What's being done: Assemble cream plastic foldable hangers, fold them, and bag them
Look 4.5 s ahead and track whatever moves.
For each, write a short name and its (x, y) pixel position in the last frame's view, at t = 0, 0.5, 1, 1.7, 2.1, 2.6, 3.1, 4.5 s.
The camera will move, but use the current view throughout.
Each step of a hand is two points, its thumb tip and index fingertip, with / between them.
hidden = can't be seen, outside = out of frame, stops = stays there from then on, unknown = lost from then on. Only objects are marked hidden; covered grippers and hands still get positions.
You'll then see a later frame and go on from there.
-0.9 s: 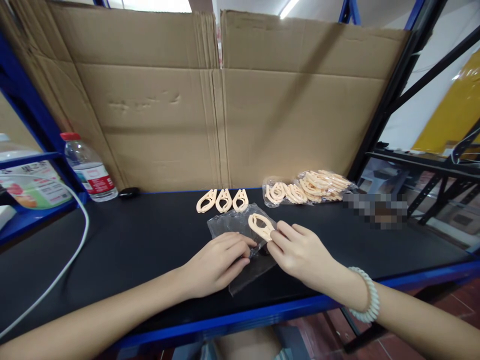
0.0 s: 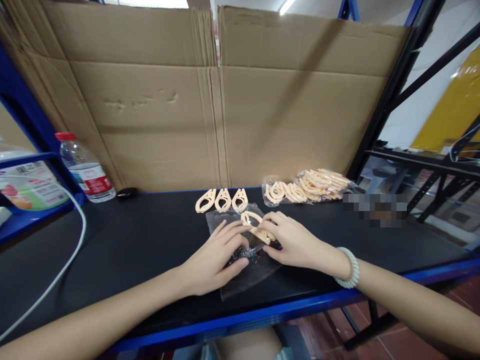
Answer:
cream folded plastic hanger: (239, 201) (239, 201) (239, 201) (239, 201) (247, 197) (255, 190) (266, 194) (246, 237)
clear plastic bag: (244, 252) (245, 257) (247, 258) (252, 251) (253, 248) (253, 246) (252, 249) (243, 239)
left hand: (245, 260)/(251, 251) (250, 269)/(252, 234) (252, 272)/(254, 239) (235, 265)/(236, 264) (237, 262)/(240, 266) (235, 260)/(244, 268) (237, 262)/(251, 266) (235, 257)/(237, 263)
right hand: (267, 244)/(257, 231) (260, 231)/(252, 212) (258, 231)/(249, 209) (249, 196)/(236, 197) (261, 195)/(250, 194) (264, 185)/(261, 184) (279, 187)/(276, 184) (261, 268)/(252, 268)

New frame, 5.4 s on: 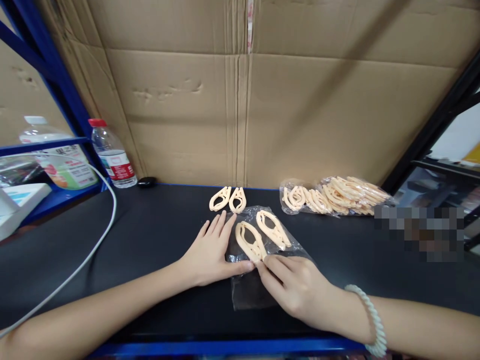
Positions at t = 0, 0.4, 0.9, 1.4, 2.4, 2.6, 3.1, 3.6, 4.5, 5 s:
cream folded plastic hanger: (251, 242) (243, 240) (236, 241) (236, 239) (233, 240) (233, 244) (230, 230) stops
cream folded plastic hanger: (238, 200) (238, 200) (238, 200) (238, 200) (238, 200) (238, 200) (237, 201) (253, 198) (295, 291) (272, 252)
right hand: (270, 275)/(263, 276) (265, 275)/(250, 264) (252, 318)/(243, 257) (256, 319)/(245, 256) (286, 228)/(279, 239) (267, 196)/(260, 199) (244, 196)/(233, 196) (267, 194)/(264, 196) (343, 320)/(323, 314) (281, 294)/(274, 283)

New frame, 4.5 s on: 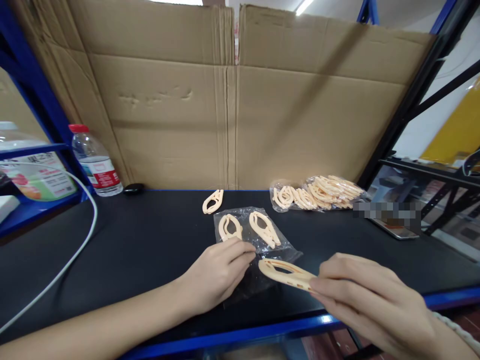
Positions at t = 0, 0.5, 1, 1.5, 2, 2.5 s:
cream folded plastic hanger: (289, 274) (266, 244) (261, 239) (258, 222) stops
left hand: (247, 263)/(259, 260) (243, 255)/(259, 246) (243, 258)/(261, 245) (240, 254)/(259, 245) (238, 259)/(244, 262) (231, 263)/(238, 258)
right hand: (328, 290)/(312, 288) (277, 279)/(269, 272) (262, 270)/(261, 266) (265, 237)/(263, 243) (238, 201)/(228, 196) (229, 199)/(221, 199)

